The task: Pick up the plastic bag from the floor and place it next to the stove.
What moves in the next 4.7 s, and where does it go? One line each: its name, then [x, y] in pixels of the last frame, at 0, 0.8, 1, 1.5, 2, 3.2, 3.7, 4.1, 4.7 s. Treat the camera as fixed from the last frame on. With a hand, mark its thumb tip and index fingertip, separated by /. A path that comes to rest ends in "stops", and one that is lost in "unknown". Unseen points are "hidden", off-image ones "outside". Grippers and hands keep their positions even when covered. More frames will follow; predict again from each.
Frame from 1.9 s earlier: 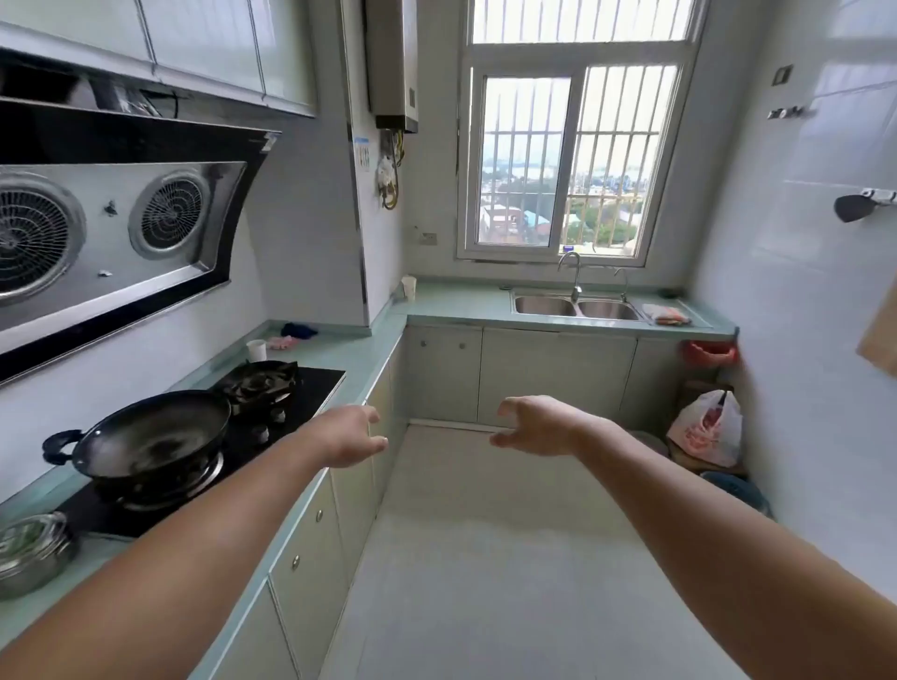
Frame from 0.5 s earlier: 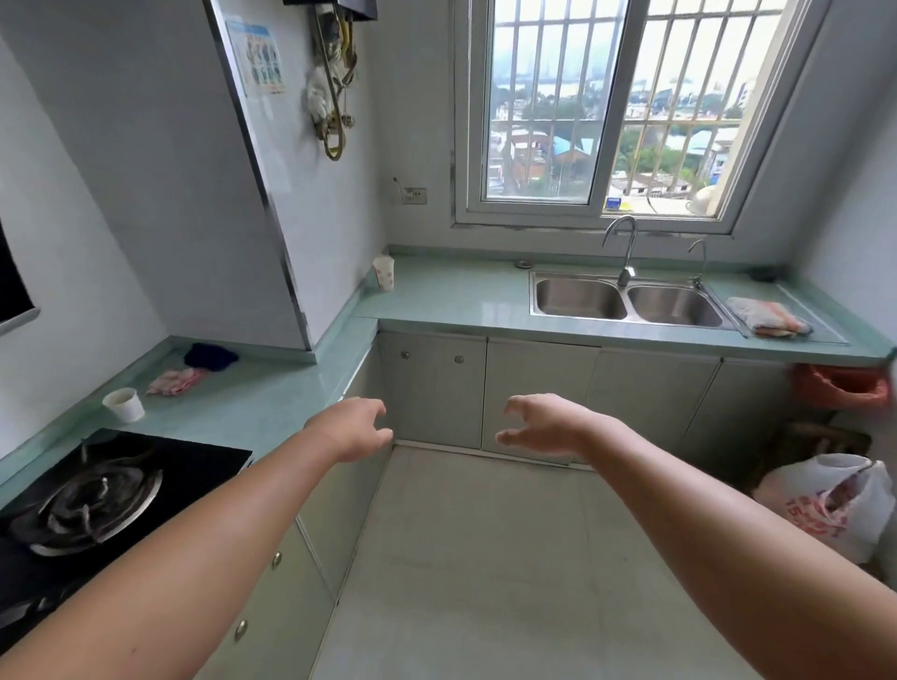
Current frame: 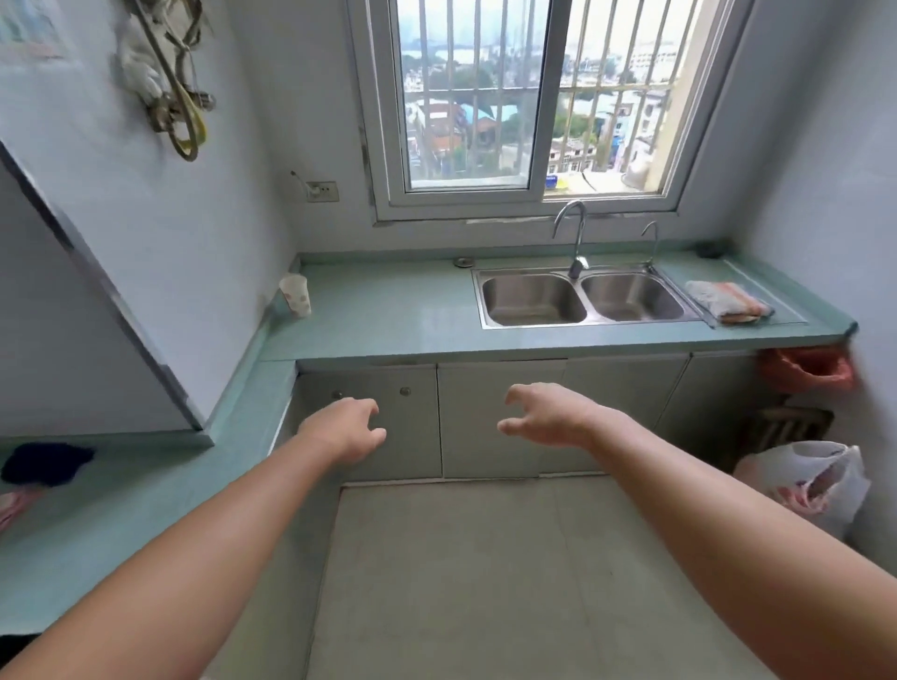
white plastic bag with red print: [805, 484] [805, 484] [805, 484] [805, 484] [805, 484] [818, 470] [864, 433] [881, 368] [803, 338]
clear unlabeled water bottle with red cap: hidden hidden hidden hidden hidden [843, 427] [893, 380] hidden hidden
water bottle with red label: hidden hidden hidden hidden hidden [839, 421] [890, 372] outside [826, 285]
left hand: [383, 426]/[376, 409] [677, 345]/[670, 338] [737, 350]/[730, 345] [832, 363]/[834, 357] [848, 397]/[838, 393] [829, 415]/[826, 417] [888, 355]/[885, 348] outside [811, 259]/[807, 252]
right hand: [499, 424]/[509, 405] [769, 379]/[773, 375] [828, 391]/[835, 391] outside outside [892, 441]/outside outside outside [869, 263]/[892, 263]

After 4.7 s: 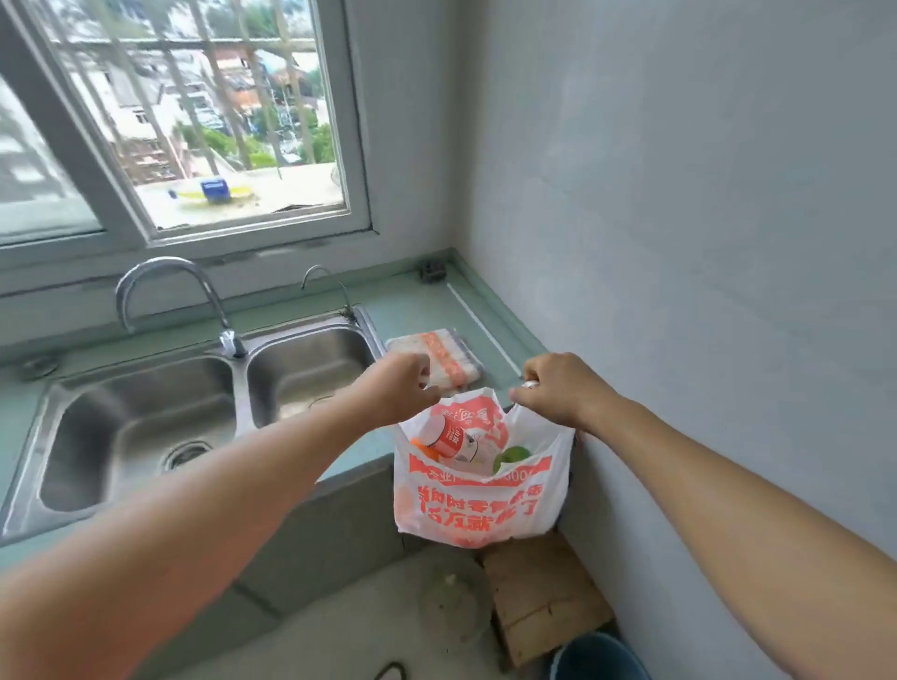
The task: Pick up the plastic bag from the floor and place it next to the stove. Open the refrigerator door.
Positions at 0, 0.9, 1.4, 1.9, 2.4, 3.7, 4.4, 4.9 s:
white plastic bag with red print: [479, 474] outside hidden hidden hidden hidden hidden hidden
water bottle with red label: [455, 442] outside hidden hidden hidden hidden hidden hidden
right hand: [511, 392]/[535, 396] outside unknown

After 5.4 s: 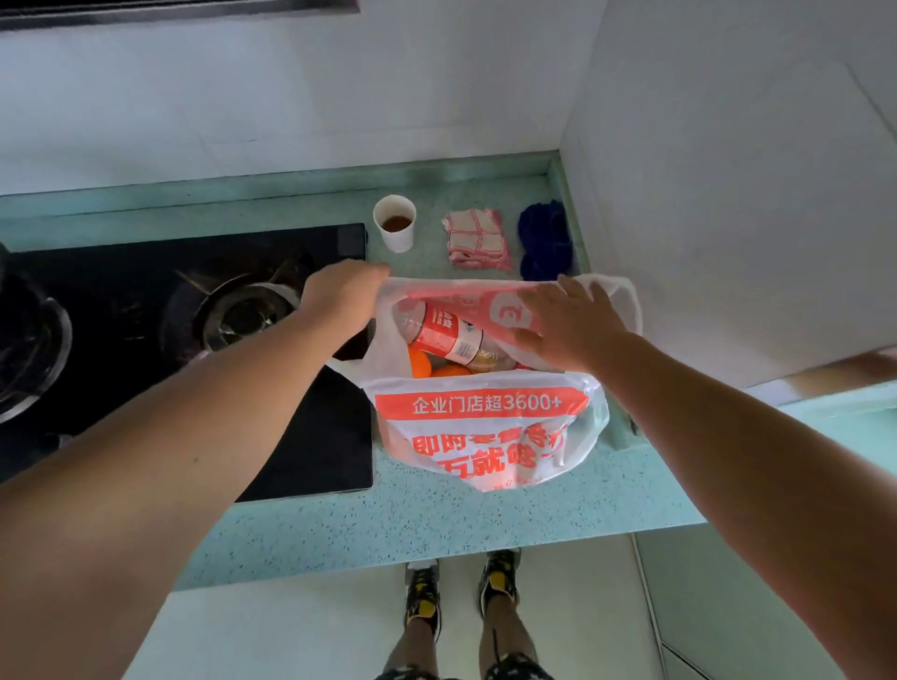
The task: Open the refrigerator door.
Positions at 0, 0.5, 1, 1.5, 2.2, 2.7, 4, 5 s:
white plastic bag with red print: [485, 393] [486, 415] [468, 429] [478, 432] [474, 440] [479, 495] hidden hidden
left hand: [367, 302]/[373, 300] [375, 360]/[398, 310] [370, 472]/[395, 461] [375, 503]/[395, 475] [382, 430]/[379, 385] [332, 468]/[312, 423] unknown
right hand: [502, 331]/[522, 304] [518, 397]/[517, 337] [537, 494]/[544, 454] [568, 470]/[591, 464] [526, 427]/[542, 364] [440, 462]/[443, 385] unknown

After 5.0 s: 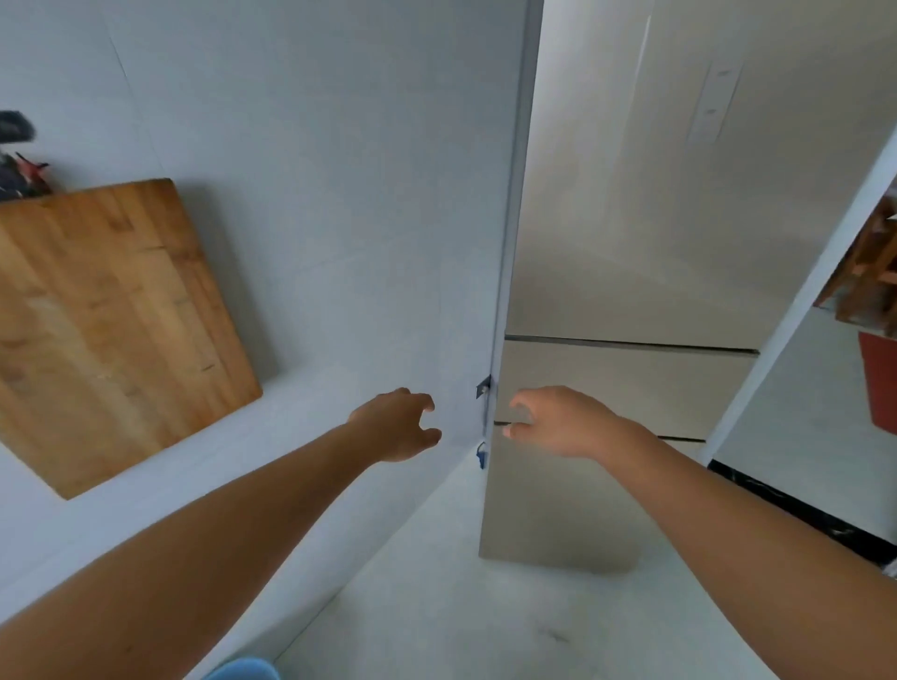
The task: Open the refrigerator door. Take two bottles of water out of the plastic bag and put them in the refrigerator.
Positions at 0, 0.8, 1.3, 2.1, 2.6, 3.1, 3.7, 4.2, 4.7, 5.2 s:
upper refrigerator door: [673, 175] [673, 175] [657, 121] [657, 122] [695, 149] [850, 180] outside outside outside outside
left hand: [439, 429]/[432, 402] [458, 238]/[459, 219] [512, 217]/[506, 188] [532, 226]/[529, 213] [600, 280]/[582, 257] [737, 362]/[762, 335] [802, 417]/[814, 424] [882, 450]/outside outside outside
right hand: [509, 427]/[516, 410] [493, 197]/[505, 183] [532, 125]/[523, 112] [545, 113]/[533, 102] [604, 155]/[623, 126] [816, 187]/[825, 149] outside outside outside outside

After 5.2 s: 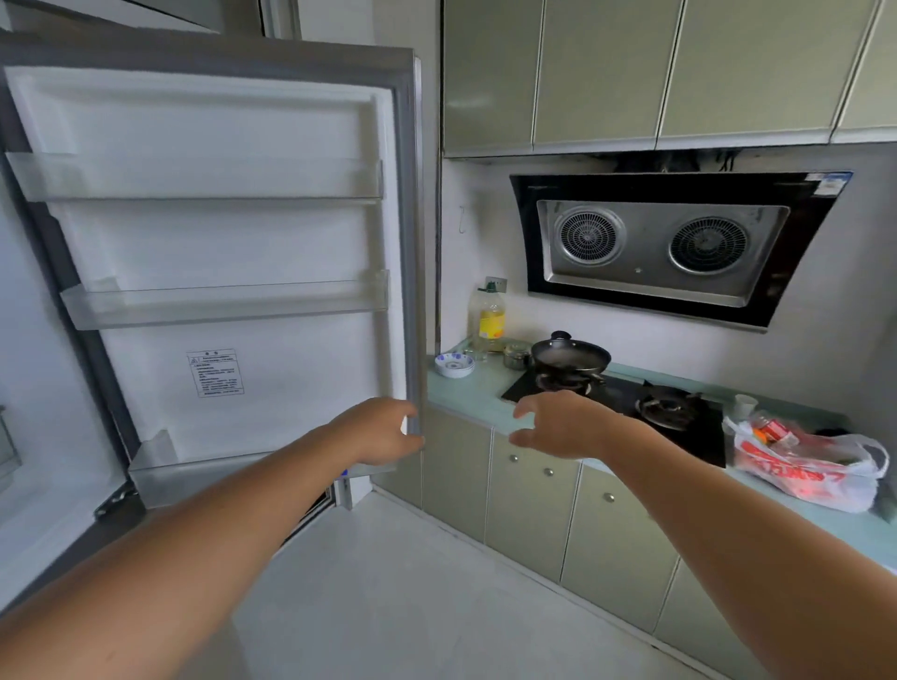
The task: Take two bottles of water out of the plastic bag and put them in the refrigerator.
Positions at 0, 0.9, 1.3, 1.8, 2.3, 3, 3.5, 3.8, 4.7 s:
clear unlabeled water bottle with red cap: hidden hidden hidden [802, 453] [802, 453] [810, 463] [803, 451] [768, 413] [738, 388]
left hand: [423, 436]/[415, 411] [879, 552]/[846, 518] [861, 503]/[839, 482] [805, 445]/[795, 436] [806, 428]/[806, 428] [812, 465]/[816, 455] [799, 455]/[798, 444] [780, 415]/[764, 407] [752, 387]/[738, 385]
right hand: [511, 437]/[514, 414] outside outside [890, 457]/[892, 457] [868, 433]/[867, 434] [867, 436]/[867, 438] [857, 426]/[857, 427] [827, 405]/[826, 404] [778, 440]/[778, 424]

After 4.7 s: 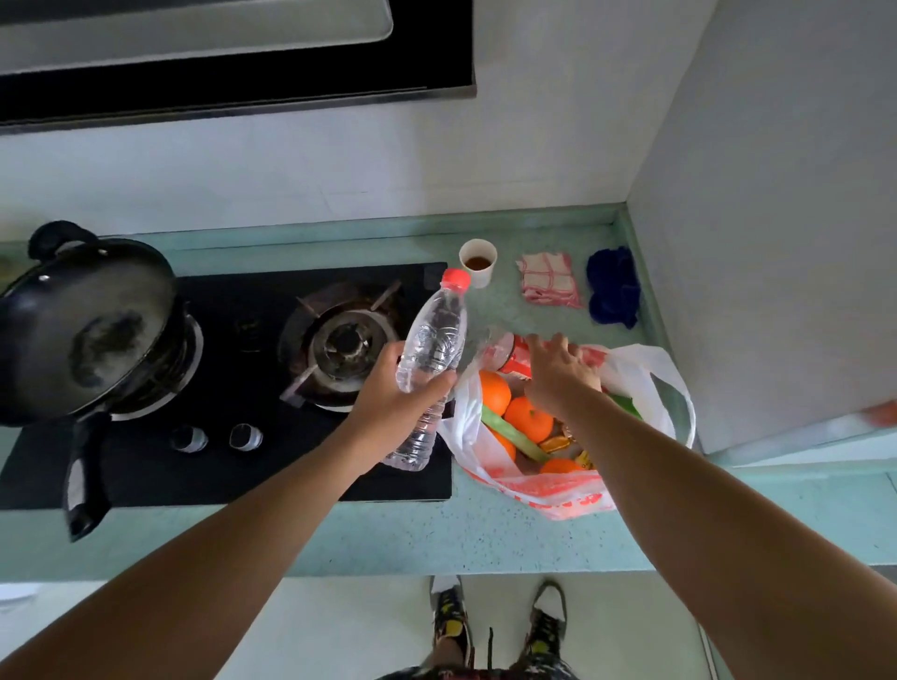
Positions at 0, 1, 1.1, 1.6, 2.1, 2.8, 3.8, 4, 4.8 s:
clear unlabeled water bottle with red cap: [428, 372] [404, 361] [394, 387] outside outside hidden hidden hidden hidden
water bottle with red label: [530, 359] [547, 332] [525, 353] [364, 599] outside hidden hidden hidden hidden
left hand: [453, 374]/[430, 350] [431, 362]/[405, 333] [425, 385]/[396, 356] outside unknown
right hand: [533, 388]/[532, 337] [507, 286]/[532, 257] [481, 307]/[499, 274] [276, 610]/[276, 550] outside unknown

